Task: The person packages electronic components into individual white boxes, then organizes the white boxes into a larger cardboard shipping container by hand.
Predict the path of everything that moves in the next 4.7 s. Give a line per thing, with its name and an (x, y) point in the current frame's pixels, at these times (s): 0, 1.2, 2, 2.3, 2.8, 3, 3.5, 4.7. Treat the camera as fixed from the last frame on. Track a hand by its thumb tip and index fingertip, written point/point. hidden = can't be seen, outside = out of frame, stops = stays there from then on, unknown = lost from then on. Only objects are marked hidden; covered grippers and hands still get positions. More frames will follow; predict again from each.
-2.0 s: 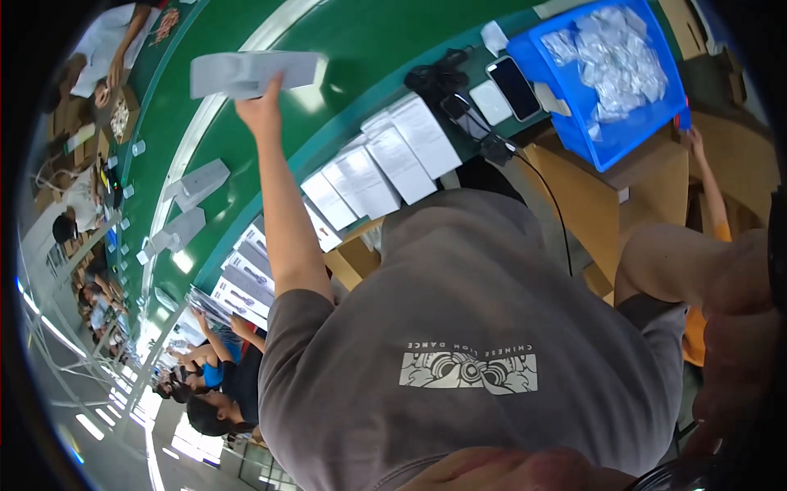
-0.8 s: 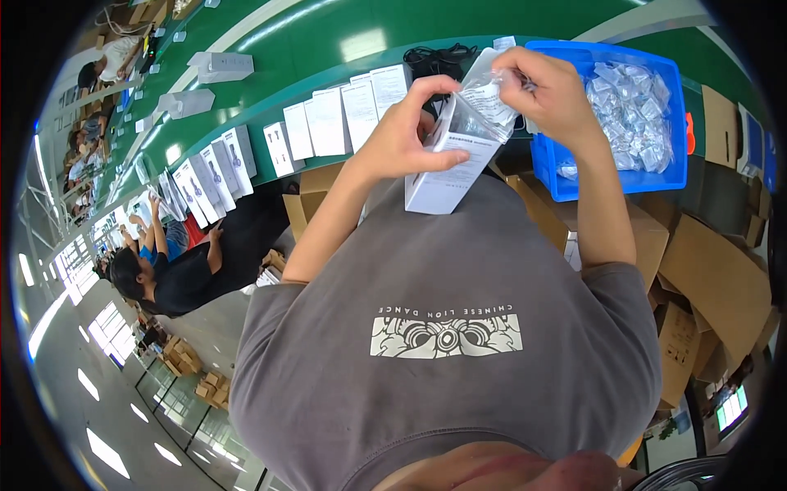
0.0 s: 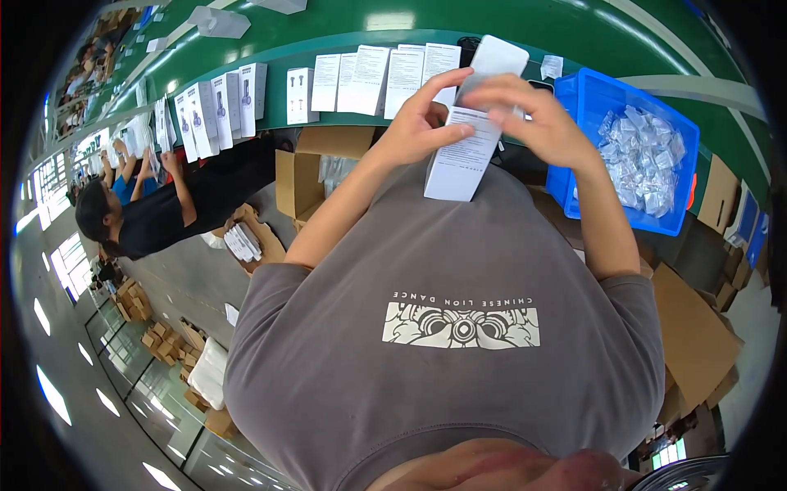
white product box: (465, 145) (456, 147) (328, 100) (341, 87) stops
white product box: (280, 4) (280, 4) (280, 4) (280, 4) outside outside (361, 56) (448, 149)
left hand: (470, 137)/(467, 77) (470, 141)/(465, 103) (346, 84)/(334, 65) (350, 67)/(339, 59) outside outside (304, 27)/(327, 22) (421, 92)/(440, 77)
right hand: (495, 112)/(477, 109) (483, 108)/(471, 93) (443, 81)/(442, 54) (463, 93)/(475, 82) (511, 87)/(514, 86) (615, 141)/(617, 145) (601, 162)/(611, 167) (467, 133)/(480, 133)

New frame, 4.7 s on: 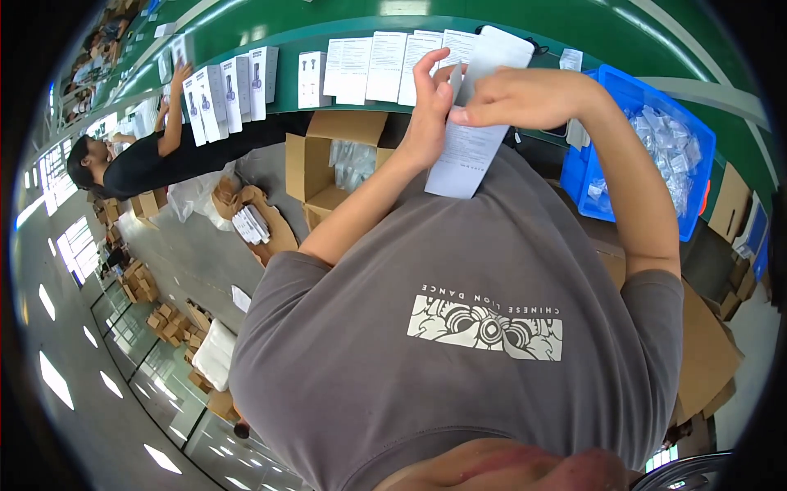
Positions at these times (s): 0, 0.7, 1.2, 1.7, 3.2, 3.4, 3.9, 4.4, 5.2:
white product box: (467, 141) (464, 145) (458, 141) (426, 138) (326, 65) stops
white product box: hidden hidden hidden hidden outside (286, 3) (398, 97) (468, 139) (465, 159)
small bagged white cable: hidden hidden hidden hidden hidden hidden (636, 152) (532, 107) (481, 106)
left hand: (440, 80)/(460, 66) (470, 131)/(479, 99) (465, 123)/(460, 83) (428, 112)/(415, 64) outside outside (342, 51)/(368, 47) (463, 89)/(479, 82) (455, 115)/(456, 81)
right hand: (486, 125)/(499, 126) (504, 40)/(493, 22) (475, 97)/(461, 81) (426, 96)/(411, 85) (622, 155)/(629, 155) (613, 143)/(629, 144) (631, 151)/(637, 158) (566, 92)/(566, 98) (478, 150)/(490, 143)

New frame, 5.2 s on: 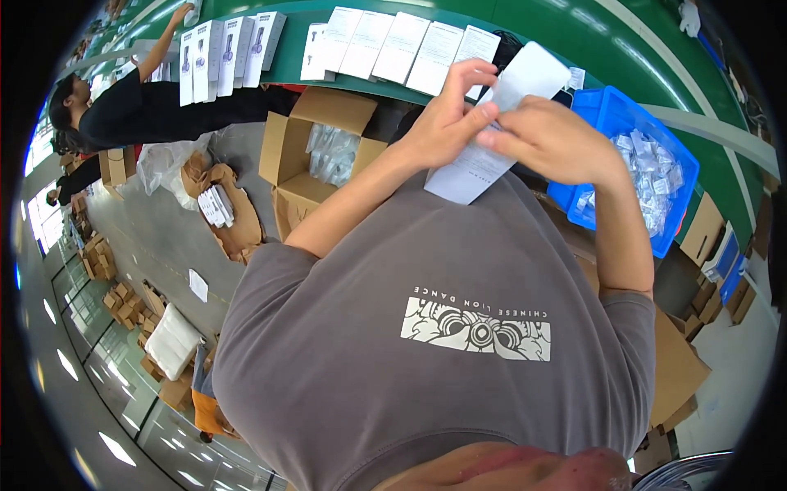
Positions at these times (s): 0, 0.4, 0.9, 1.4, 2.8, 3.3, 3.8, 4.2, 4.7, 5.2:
white product box: (480, 147) (475, 132) (482, 147) (470, 140) (474, 57) stops
white box with product pictures: (316, 52) (316, 52) (316, 52) (316, 52) (316, 52) (283, 48) (447, 58) (434, 46) stops
small bagged white cable: (510, 96) (485, 92) hidden hidden hidden hidden hidden hidden hidden hidden
left hand: (484, 101)/(485, 71) (468, 100)/(482, 71) (504, 123)/(507, 106) (503, 139)/(481, 89) (315, 62)/(306, 56) (290, 53)/(286, 55) (447, 70)/(427, 52) (348, 48)/(348, 45) (318, 53)/(320, 52) outside
right hand: (498, 139)/(507, 136) (523, 109)/(513, 98) (525, 58)/(514, 40) (513, 97)/(502, 82) (497, 74)/(510, 71) (502, 73)/(505, 79) (506, 76)/(499, 78) (511, 71)/(505, 77) (548, 44)/(547, 55) (564, 71)/(564, 83)

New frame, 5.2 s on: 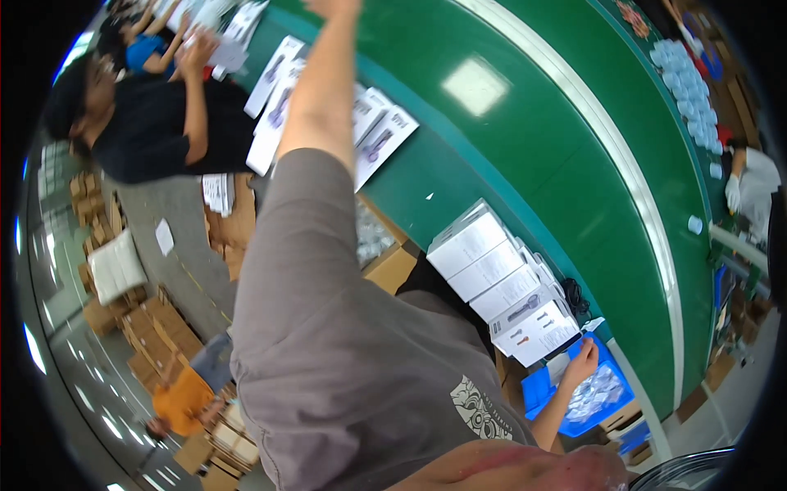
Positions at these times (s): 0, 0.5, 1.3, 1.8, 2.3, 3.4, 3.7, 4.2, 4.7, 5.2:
white product box: hidden outside (538, 364) (520, 405) (528, 431) (510, 454) (502, 453) (506, 439) (509, 431) (496, 418)
small bagged white cable: hidden hidden hidden (588, 362) (600, 388) (540, 435) hidden hidden hidden hidden
left hand: outside outside (517, 385)/(534, 325) (521, 381)/(523, 357) (536, 403)/(545, 372) (534, 418)/(535, 403) (520, 412)/(531, 388) (522, 402)/(536, 385) (526, 401)/(535, 383) (519, 381)/(529, 349)
right hand: (591, 340)/(585, 340) (616, 330)/(618, 327) (607, 363)/(612, 363) (584, 368)/(584, 368) (598, 387)/(600, 388) (546, 430)/(549, 423) (527, 422)/(524, 411) (540, 404)/(547, 390) (565, 382)/(564, 372) (532, 387)/(533, 375)

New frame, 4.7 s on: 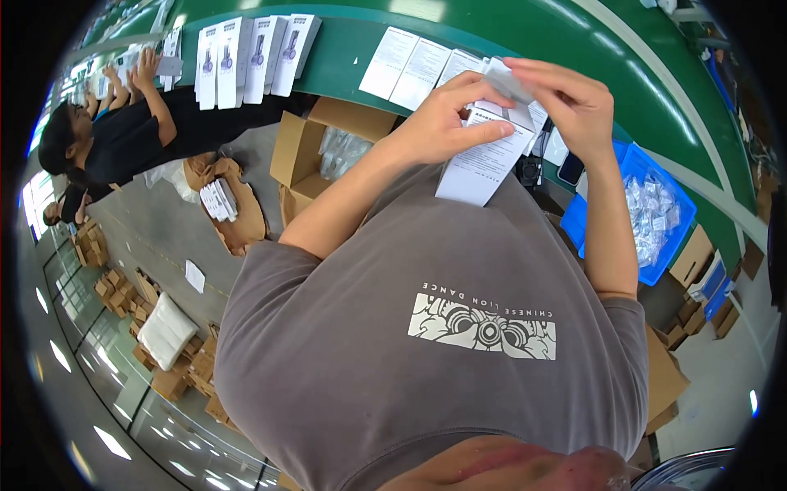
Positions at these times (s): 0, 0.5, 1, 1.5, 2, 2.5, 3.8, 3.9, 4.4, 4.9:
white product box: (486, 151) (479, 147) (478, 143) (458, 160) (468, 162) (495, 162) (474, 161) (469, 158) (485, 69) (489, 54)
left hand: (508, 135)/(507, 113) (485, 120)/(472, 81) (488, 114)/(477, 74) (471, 142)/(460, 84) (477, 147)/(477, 88) (512, 163)/(512, 96) (505, 150)/(475, 101) (493, 136)/(465, 90) (471, 49)/(456, 46) (368, 169)/(370, 171)
right hand: (532, 80)/(517, 66) (491, 100)/(477, 84) (490, 88)/(481, 71) (473, 104)/(466, 85) (492, 118)/(482, 94) (535, 127)/(527, 99) (515, 167)/(493, 129) (516, 153)/(493, 116) (545, 83)/(550, 71) (439, 196)/(434, 197)

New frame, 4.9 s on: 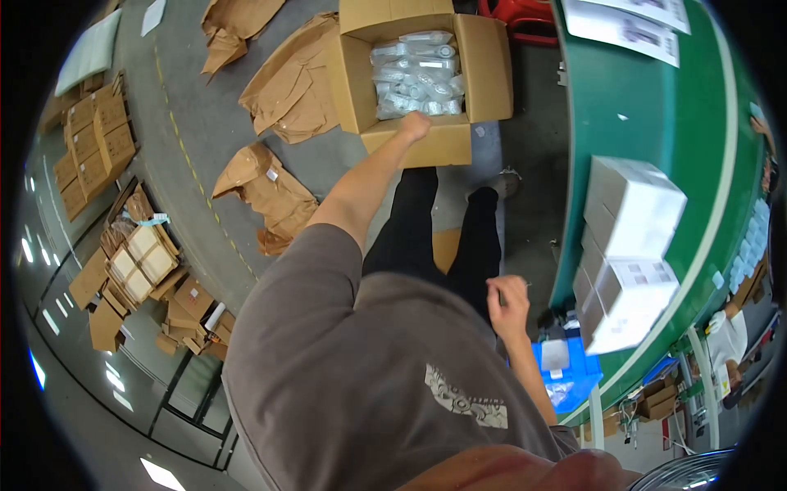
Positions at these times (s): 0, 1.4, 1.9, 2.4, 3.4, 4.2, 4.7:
white product box: hidden hidden hidden outside (490, 317) (550, 428) (558, 405)
bubble-wrapped device: hidden (613, 228) (636, 318) (656, 316) (571, 274) (634, 460) (589, 409)
right hand: (505, 286)/(502, 283) (601, 276)/(613, 254) (627, 346)/(646, 320) (644, 348)/(657, 325) (586, 329)/(573, 279) outside/(658, 466) (596, 419)/(612, 388)

